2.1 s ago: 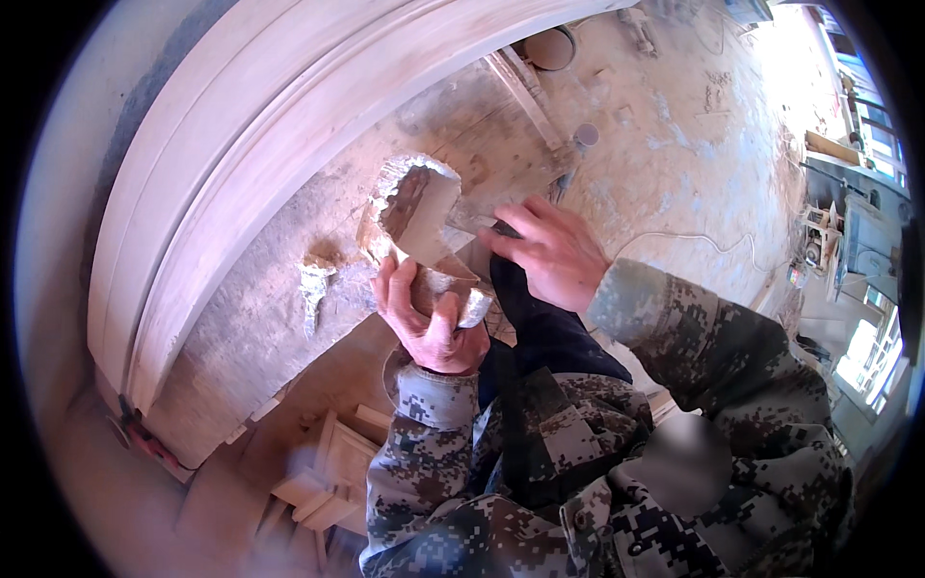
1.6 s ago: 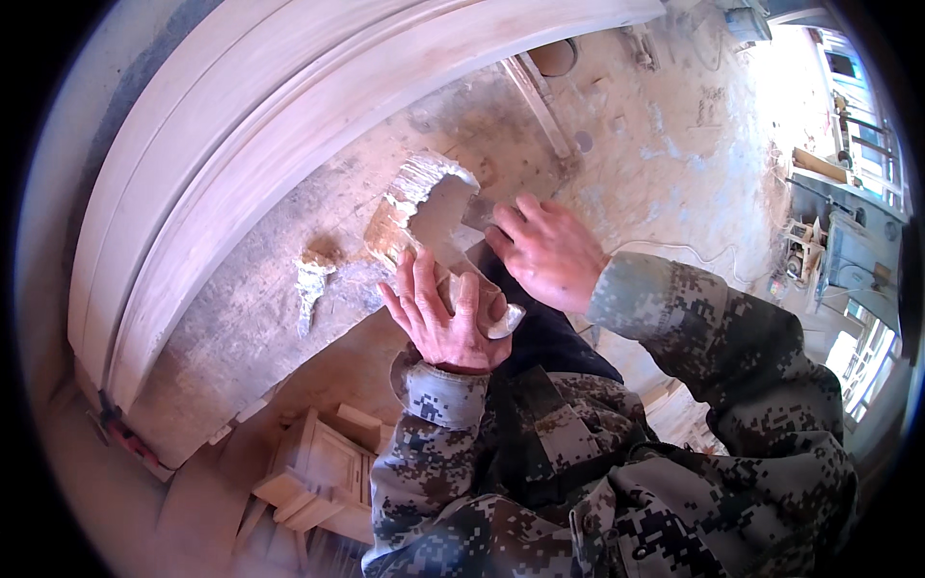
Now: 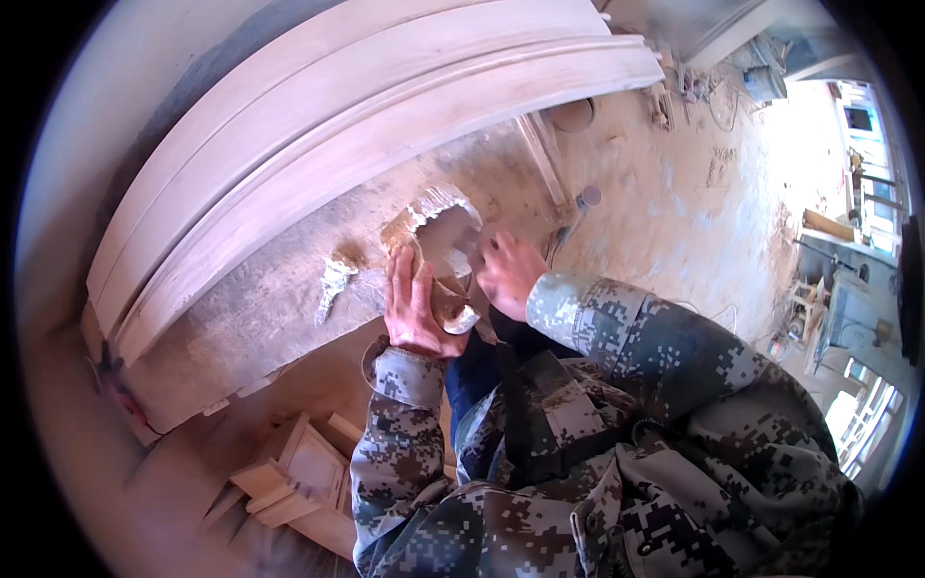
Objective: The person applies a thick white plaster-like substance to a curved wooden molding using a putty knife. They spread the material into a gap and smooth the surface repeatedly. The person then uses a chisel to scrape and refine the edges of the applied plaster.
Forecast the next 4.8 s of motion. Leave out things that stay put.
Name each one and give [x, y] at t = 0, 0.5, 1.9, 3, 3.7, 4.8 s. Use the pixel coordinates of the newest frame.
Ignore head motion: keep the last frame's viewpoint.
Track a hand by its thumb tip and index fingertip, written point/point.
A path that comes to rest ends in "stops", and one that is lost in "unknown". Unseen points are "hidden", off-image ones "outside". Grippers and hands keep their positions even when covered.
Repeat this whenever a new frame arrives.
plaster-crusted cut plastic jug: [438, 249] [438, 244] [429, 240] stops
flat rectangular metal scraper: [465, 256] [468, 248] [452, 246] [448, 240] [461, 237] [451, 253]
left hand: [462, 302]/[431, 260] [464, 308]/[434, 265] [459, 299]/[420, 252] [462, 291]/[419, 252] [452, 279]/[410, 238] [461, 296]/[413, 256]
right hand: [488, 283]/[489, 271] [474, 285]/[468, 254] [455, 272]/[458, 262] [467, 273]/[455, 252] [472, 272]/[463, 253] [473, 285]/[461, 266]

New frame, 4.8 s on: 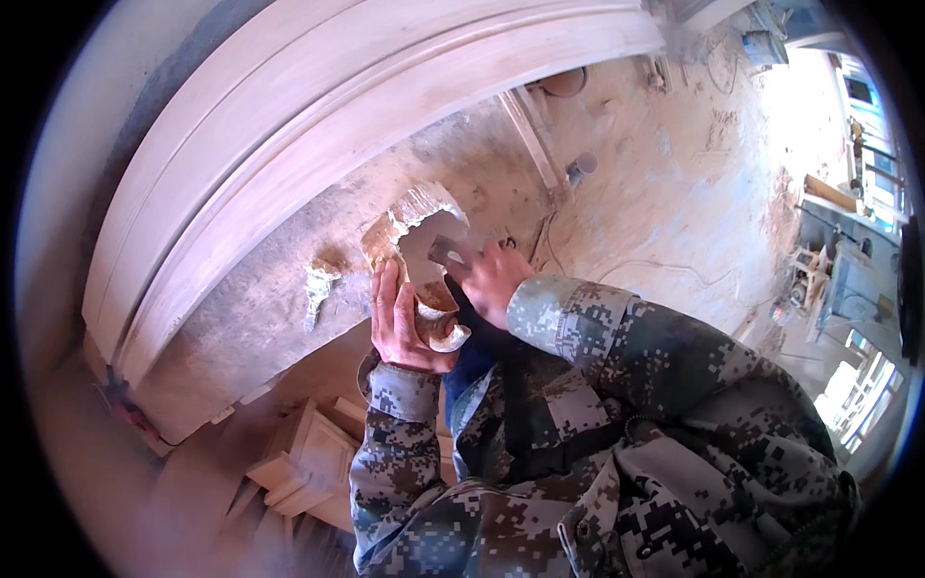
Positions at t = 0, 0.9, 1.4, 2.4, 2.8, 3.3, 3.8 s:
plaster-crusted cut plastic jug: [422, 253] [434, 249] [411, 211] [422, 228] [396, 247] [377, 249] [368, 269]
flat rectangular metal scraper: [448, 253] [461, 272] [490, 239] [506, 242] [480, 241] [387, 236] [392, 239]
left hand: [463, 313]/[410, 276] [466, 315]/[415, 265] [369, 261]/[314, 186] [362, 179]/[357, 155] [310, 219]/[318, 177] [328, 233]/[329, 180] [298, 277]/[308, 227]
right hand: [473, 286]/[459, 266] [486, 309]/[479, 291] [520, 270]/[493, 234] [538, 264]/[505, 231] [495, 252]/[466, 234] [414, 251]/[422, 247] [410, 261]/[417, 255]

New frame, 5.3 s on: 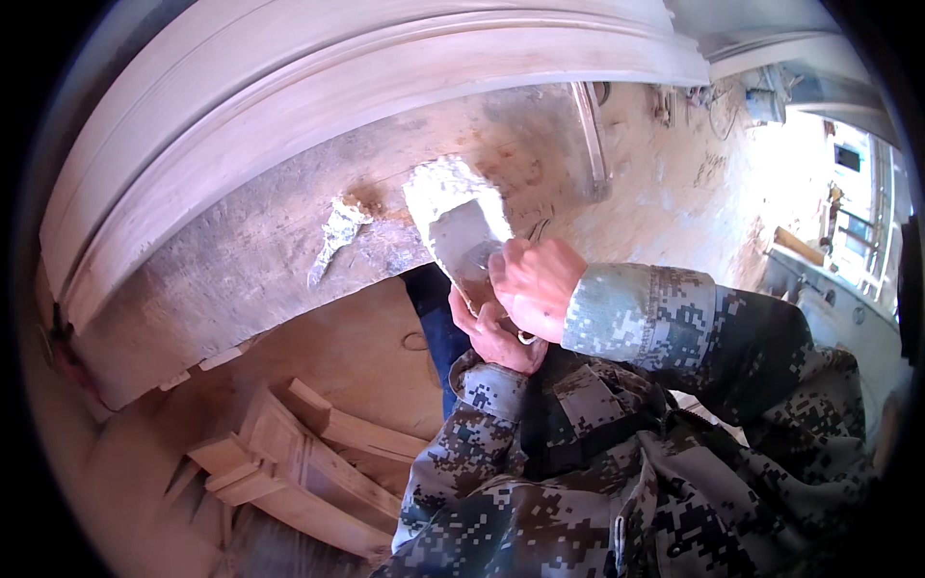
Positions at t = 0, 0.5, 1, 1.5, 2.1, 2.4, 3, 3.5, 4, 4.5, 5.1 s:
plaster-crusted cut plastic jug: [461, 238] [496, 225] [506, 224] [512, 224] [515, 231] [461, 207] [438, 191] [467, 170] [481, 173] stops
flat rectangular metal scraper: [486, 260] [482, 265] [477, 264] [489, 258] [517, 236] [586, 158] [532, 137] stops
left hand: [545, 315]/[487, 287] [555, 326]/[509, 286] [551, 327]/[507, 294] [550, 322]/[509, 300] [542, 316]/[507, 299] [500, 274]/[446, 253] [384, 252]/[337, 218] [373, 197]/[327, 173] [252, 217]/[167, 201] [425, 195]/[380, 151] [491, 84]/[496, 56]
right hand: [513, 293]/[519, 279] [522, 297]/[513, 269] [520, 295]/[513, 271] [532, 294]/[522, 274] [551, 250]/[533, 233] [617, 193]/[599, 163] [580, 180]/[577, 161] [584, 300]/[580, 291] [562, 299]/[549, 286] [582, 296]/[576, 289] [594, 219]/[584, 214]

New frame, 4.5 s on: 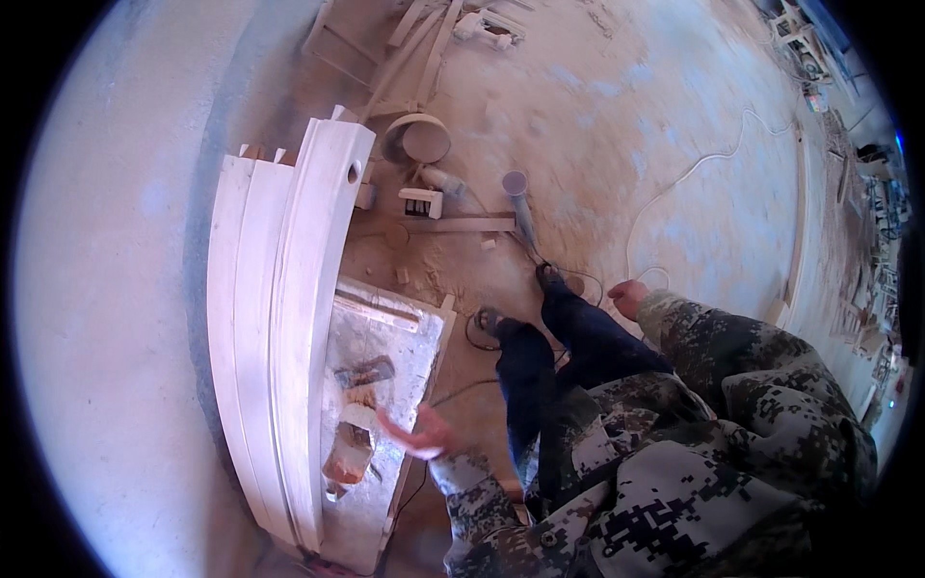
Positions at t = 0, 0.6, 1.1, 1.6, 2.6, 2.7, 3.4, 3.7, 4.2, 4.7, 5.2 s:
plaster-crusted cut plastic jug: [350, 448] [350, 448] [350, 448] [350, 448] [350, 448] [350, 448] [350, 448] [372, 421] [452, 400] [449, 414] [470, 389]
yellow-handled putty knife: hidden hidden hidden hidden [546, 136] [547, 182] [480, 373] [462, 390] [488, 385] [462, 424] [462, 419]
left hand: [416, 405]/[379, 411] [390, 303]/[372, 290] [391, 306]/[373, 300] [413, 298]/[393, 292] [487, 242]/[471, 242] [506, 244]/[492, 239] [398, 466]/[383, 466] [436, 454]/[430, 459] [496, 436]/[500, 429] [459, 439]/[461, 406] [458, 438]/[458, 390]
right hand: [615, 300]/[609, 297] [562, 247]/[555, 247] [437, 210]/[433, 207] [436, 199]/[435, 193] [600, 122]/[575, 102] [596, 163]/[570, 147] [505, 366]/[490, 358] [486, 384]/[471, 379] [502, 385]/[494, 372] [500, 428]/[464, 423] [476, 421]/[466, 411]

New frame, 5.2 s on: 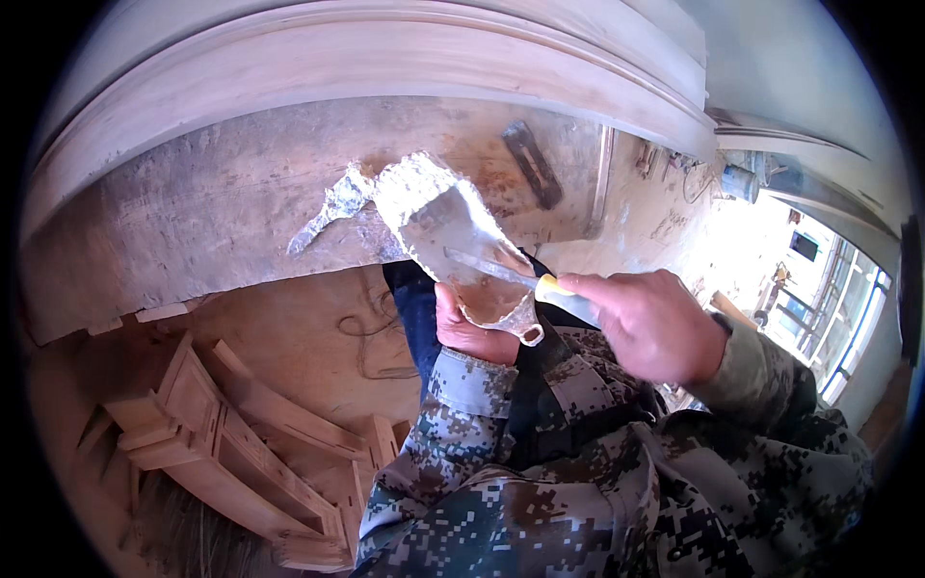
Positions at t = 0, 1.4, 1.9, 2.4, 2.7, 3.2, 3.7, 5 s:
plaster-crusted cut plastic jug: [455, 246] [512, 235] [504, 232] [513, 234] [512, 232] [503, 228] [508, 232] [503, 223]
yellow-handled putty knife: [536, 285] [552, 297] [553, 280] [561, 284] [556, 280] [556, 281] [548, 284] [537, 267]
left hand: [435, 286]/[484, 237] [492, 272]/[534, 252] [479, 268]/[531, 243] [490, 272]/[534, 251] [495, 272]/[537, 254] [483, 266]/[528, 243] [492, 268]/[532, 251] [483, 265]/[520, 242]
right hand: [600, 314]/[571, 287] [581, 347]/[573, 301] [584, 331]/[566, 279] [595, 348]/[573, 294] [584, 336]/[563, 286] [597, 340]/[572, 287] [573, 341]/[553, 291] [561, 325]/[548, 272]

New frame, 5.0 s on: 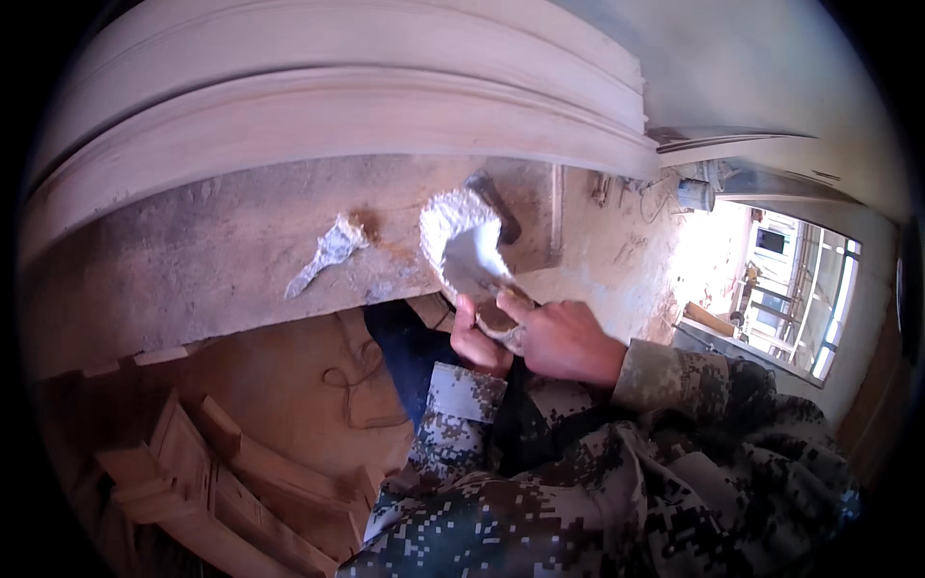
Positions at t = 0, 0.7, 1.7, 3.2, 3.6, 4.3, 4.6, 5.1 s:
plaster-crusted cut plastic jug: [470, 262] [476, 262] [477, 254] [436, 250] [440, 257] [443, 251] [434, 247] [437, 239]
yellow-handled putty knife: [502, 293] [511, 293] [530, 292] [524, 294] [521, 309] [506, 301] [504, 296] [486, 293]
left hand: [456, 299]/[486, 276] [461, 291]/[488, 270] [467, 282]/[475, 268] [423, 268]/[390, 256] [427, 264]/[398, 242] [436, 270]/[413, 248] stops
right hand: [528, 339]/[511, 297] [546, 323]/[523, 290] [572, 333]/[550, 294] [551, 313]/[532, 299] [548, 323]/[529, 308] [523, 325]/[514, 302] [523, 316]/[511, 298] [495, 319]/[494, 297]

